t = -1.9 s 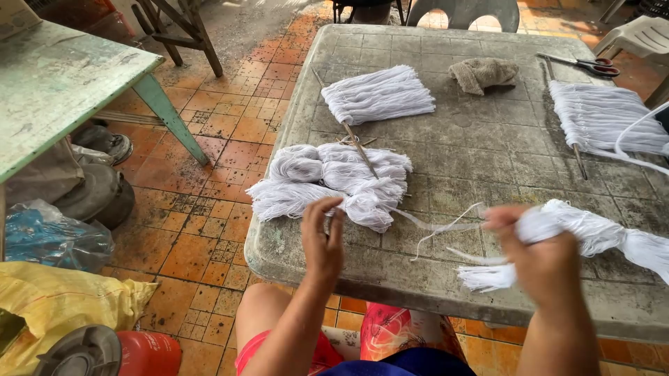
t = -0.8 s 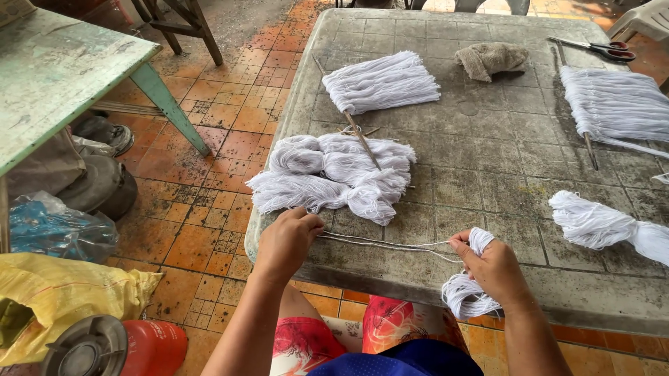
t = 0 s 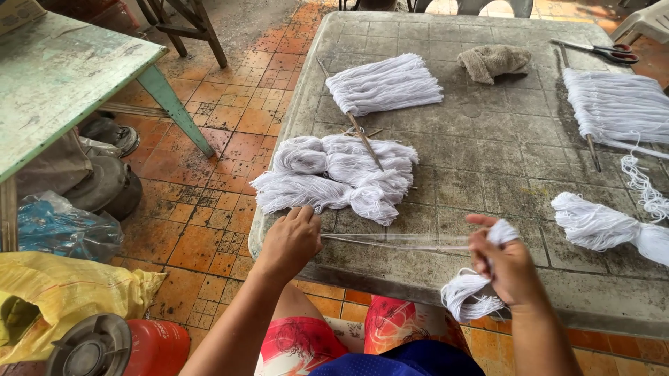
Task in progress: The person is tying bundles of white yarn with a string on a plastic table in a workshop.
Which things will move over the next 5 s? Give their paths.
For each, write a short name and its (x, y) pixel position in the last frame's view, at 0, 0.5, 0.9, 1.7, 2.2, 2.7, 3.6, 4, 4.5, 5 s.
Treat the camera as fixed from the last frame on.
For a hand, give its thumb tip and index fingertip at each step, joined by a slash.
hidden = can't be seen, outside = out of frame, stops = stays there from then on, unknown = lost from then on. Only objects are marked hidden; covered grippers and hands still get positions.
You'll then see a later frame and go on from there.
small bunch of white yarn strands: (481, 269) (481, 253) (431, 276) (409, 266) (419, 261) (411, 269) (433, 254) (553, 250) (479, 266) (481, 268)
left hand: (314, 237)/(310, 234) (293, 232)/(287, 232) (394, 257)/(396, 238) (377, 245)/(377, 242) (385, 255)/(380, 257) (390, 254)/(390, 260) (393, 246)/(386, 240) (365, 222)/(369, 193) (381, 254)/(379, 255) (332, 228)/(330, 225)
right hand: (476, 239)/(472, 221) (447, 238)/(456, 216) (399, 252)/(405, 234) (390, 255)/(388, 253) (393, 251)/(394, 249) (423, 253)/(400, 242) (391, 255)/(383, 225) (568, 217)/(575, 218) (455, 249)/(447, 248) (462, 241)/(458, 244)

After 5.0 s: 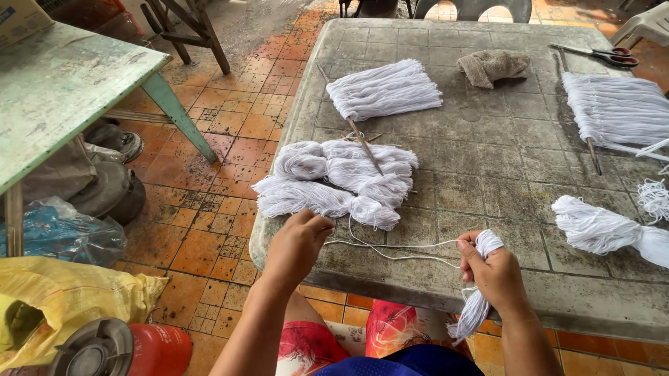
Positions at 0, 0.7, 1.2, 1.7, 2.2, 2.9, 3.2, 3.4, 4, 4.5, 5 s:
small bunch of white yarn strands: (481, 272) (494, 272) (492, 274) (491, 274) (370, 265) (414, 258) (484, 272) (485, 265) (420, 269) (391, 282) (410, 262)
left hand: (331, 232)/(330, 229) (334, 243)/(330, 239) (343, 247)/(342, 237) (342, 245)/(337, 246) (343, 241)/(337, 240) (343, 243)/(340, 247) (293, 238)/(291, 235) (274, 237)/(272, 230) (384, 266)/(387, 255) (376, 250)/(374, 254) (376, 253)/(372, 257)
right hand: (462, 245)/(457, 247) (485, 242)/(482, 241) (485, 240)/(477, 240) (482, 241)/(476, 241) (368, 279)/(354, 242) (398, 254)/(392, 256) (493, 245)/(486, 251) (465, 245)/(461, 253) (393, 262)/(389, 260) (379, 253)/(380, 255) (383, 250)/(381, 247)

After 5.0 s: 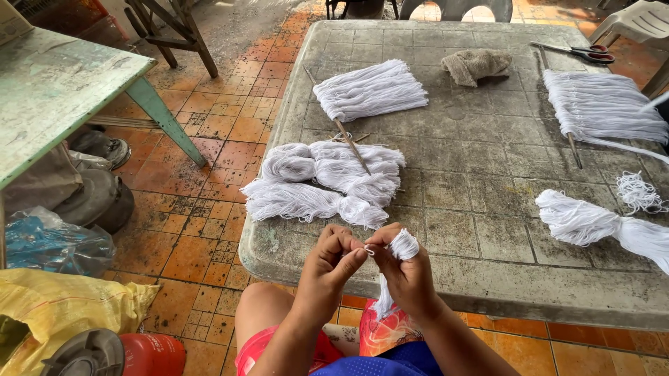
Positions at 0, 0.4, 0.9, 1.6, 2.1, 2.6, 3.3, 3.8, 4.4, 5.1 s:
small bunch of white yarn strands: (398, 259) (401, 261) (387, 269) (421, 232) (414, 237) (429, 245) (428, 249) (416, 253) (441, 267) (454, 266)
left hand: (365, 251)/(361, 255) (362, 248)/(359, 251) (378, 262)/(380, 269) (319, 237)/(336, 203) (325, 233)/(342, 201) (362, 242)/(374, 211) (365, 244)/(365, 247) (379, 260)/(377, 255) (334, 243)/(339, 259) (315, 249)/(311, 251)
right hand: (372, 248)/(369, 245) (397, 239)/(389, 250) (362, 290)/(367, 222) (368, 229)/(376, 224) (405, 207)/(396, 206) (400, 262)/(395, 255) (403, 247)/(397, 240) (391, 252)/(383, 259) (443, 231)/(444, 234) (461, 225)/(458, 235)

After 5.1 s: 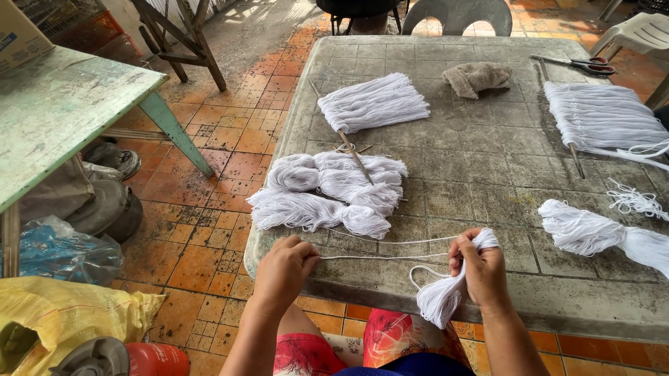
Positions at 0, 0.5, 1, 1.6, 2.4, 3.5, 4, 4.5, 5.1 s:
small bunch of white yarn strands: (456, 277) (463, 276) (463, 278) (481, 271) (419, 275) (397, 274) (408, 278) (397, 273) (384, 287)
left hand: (318, 259)/(314, 261) (333, 242)/(331, 243) (336, 258)/(332, 260) (325, 256)/(325, 247) (377, 262)/(381, 245) (365, 262)/(364, 258) (373, 263)/(368, 267) (367, 260)/(363, 265) (370, 258)/(369, 260)
right hand: (462, 236)/(459, 246) (471, 236)/(475, 237) (469, 238)/(473, 240) (501, 242)/(503, 224) (378, 260)/(387, 241) (380, 262)/(377, 262) (385, 261)/(382, 263) (391, 267)/(383, 259) (369, 318)/(352, 280)

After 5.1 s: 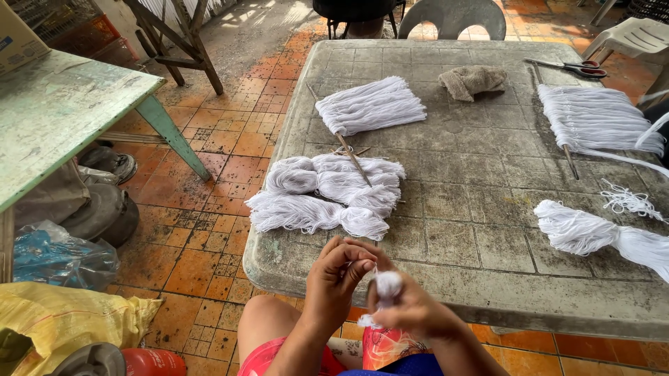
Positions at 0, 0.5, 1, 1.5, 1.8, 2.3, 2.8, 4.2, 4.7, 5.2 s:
small bunch of white yarn strands: (386, 289) (514, 242) (440, 239) (439, 238) (439, 230) (477, 244) (455, 282) (465, 280) (469, 276) (490, 259)
left hand: (371, 260)/(371, 262) (349, 226)/(349, 217) (353, 226)/(352, 210) (352, 228)/(349, 208) (352, 229)/(348, 207) (372, 241)/(374, 220) (307, 244)/(304, 260) (327, 246)/(321, 248) (322, 259)/(315, 260) (300, 247)/(297, 243)
right hand: (372, 320)/(354, 282) (525, 209)/(553, 181) (376, 226)/(374, 221) (378, 221)/(380, 218) (391, 213)/(391, 214) (440, 255)/(438, 249) (443, 252)/(443, 254) (464, 238)/(461, 246) (466, 238)/(464, 240) (474, 230)/(489, 208)

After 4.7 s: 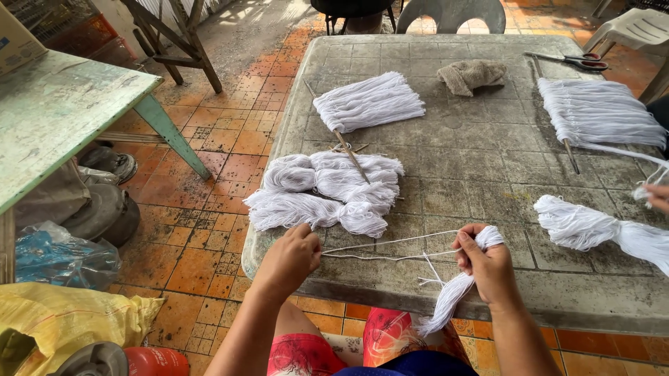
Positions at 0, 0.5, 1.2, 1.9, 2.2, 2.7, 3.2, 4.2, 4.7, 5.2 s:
small bunch of white yarn strands: (466, 274) (486, 257) (413, 273) (414, 271) (391, 282) (389, 285) (401, 276) (402, 277) (460, 269) (440, 237)
left hand: (319, 257)/(312, 258) (297, 245)/(293, 242) (380, 258)/(381, 255) (378, 258)/(374, 260) (389, 272)/(391, 270) (386, 275)/(388, 274) (367, 257)/(366, 257) (376, 266)/(376, 261) (372, 259)/(369, 262) (364, 229)/(359, 223)
right hand: (464, 235)/(461, 237) (470, 227)/(486, 205) (386, 259)/(395, 235) (388, 257)/(398, 234) (388, 259)/(380, 267) (388, 265)/(379, 267) (383, 267)/(382, 265) (411, 255)/(409, 260) (520, 217)/(523, 193) (388, 227)/(385, 224)

